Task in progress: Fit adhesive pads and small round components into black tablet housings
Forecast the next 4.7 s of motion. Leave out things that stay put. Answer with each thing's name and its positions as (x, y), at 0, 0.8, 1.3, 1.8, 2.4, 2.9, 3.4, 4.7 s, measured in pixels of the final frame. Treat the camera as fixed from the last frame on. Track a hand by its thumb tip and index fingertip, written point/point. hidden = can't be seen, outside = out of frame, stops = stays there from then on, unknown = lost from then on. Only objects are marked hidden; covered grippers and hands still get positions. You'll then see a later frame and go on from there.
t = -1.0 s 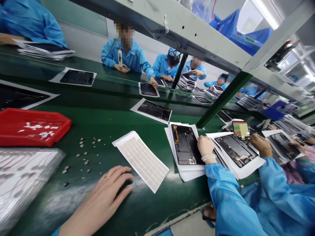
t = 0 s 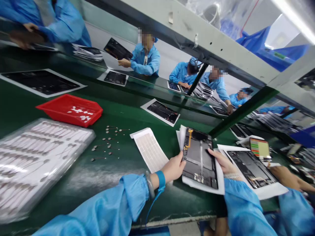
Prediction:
black tablet housing on white sheet: (200, 158) (147, 182) (147, 182) (147, 182) (147, 182) (147, 182) (149, 190) (149, 198)
small adhesive pad: hidden hidden hidden hidden (145, 164) (136, 177) (133, 188) (121, 202)
left hand: (185, 161)/(185, 151) (143, 145)/(144, 140) (151, 135)/(149, 137) (153, 134)/(148, 139) (144, 167)/(140, 177) (128, 191)/(127, 187) outside (108, 219)/(115, 219)

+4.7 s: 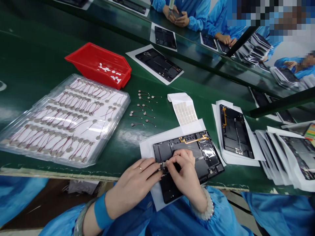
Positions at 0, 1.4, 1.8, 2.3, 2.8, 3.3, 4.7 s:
left hand: (158, 176)/(161, 175) (158, 174)/(162, 174) (162, 173)/(163, 175) (165, 170)/(162, 165) (157, 159)/(160, 157) (160, 167)/(165, 166) (132, 123)/(135, 121)
right hand: (169, 161)/(168, 167) (188, 149)/(188, 142) (186, 150)/(183, 149) (187, 149)/(184, 151) unknown

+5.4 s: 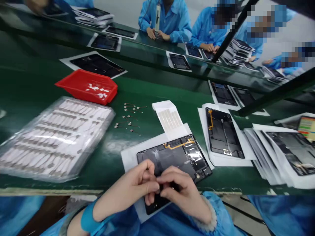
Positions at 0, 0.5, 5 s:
small round wired component: (157, 180) (199, 174) hidden
left hand: (161, 183)/(152, 180) (166, 190)/(167, 187) unknown
right hand: (162, 188)/(157, 179) (200, 174)/(199, 179) unknown

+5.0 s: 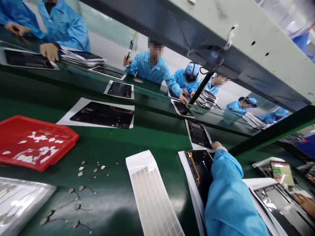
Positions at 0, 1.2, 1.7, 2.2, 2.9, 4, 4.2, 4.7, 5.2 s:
black tablet housing on white sheet: (202, 172) outside outside outside outside outside stops
small adhesive pad: hidden hidden hidden hidden (154, 178) outside outside outside outside

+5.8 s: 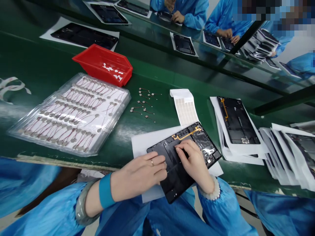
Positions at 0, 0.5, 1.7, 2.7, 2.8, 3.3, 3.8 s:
small round wired component: (131, 111) (131, 111) (131, 111) (184, 159) (185, 166) (216, 159) (208, 162)
left hand: (163, 177)/(160, 177) (165, 178)/(162, 177) (160, 174)/(162, 170) (183, 161)/(183, 166) (184, 165)/(183, 174) (174, 174)/(177, 166) (171, 171)/(173, 167)
right hand: (179, 149)/(176, 150) (179, 149)/(175, 151) (178, 150)/(175, 151) (186, 161)/(185, 161) (188, 168)/(187, 169) (215, 156)/(213, 160) (206, 160)/(208, 161)

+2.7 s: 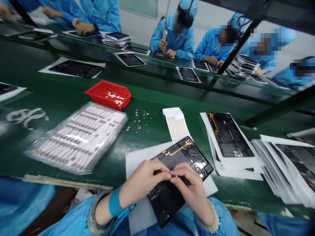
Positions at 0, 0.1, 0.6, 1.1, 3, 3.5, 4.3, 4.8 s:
black tablet housing on white sheet: (229, 134) (229, 134) (229, 134) (229, 134) (221, 136) (222, 135) (191, 173) (175, 174)
small round wired component: (170, 174) (172, 182) (205, 174) (200, 178) hidden hidden hidden hidden
left hand: (170, 176)/(170, 182) (171, 181)/(171, 190) (163, 191)/(167, 183) (161, 188)/(164, 184) unknown
right hand: (172, 176)/(171, 176) (173, 183)/(173, 185) (206, 171)/(204, 176) (199, 176)/(200, 177) (225, 110)/(227, 110) (233, 121)/(235, 121) (216, 173)/(214, 169) (199, 159)/(202, 168)

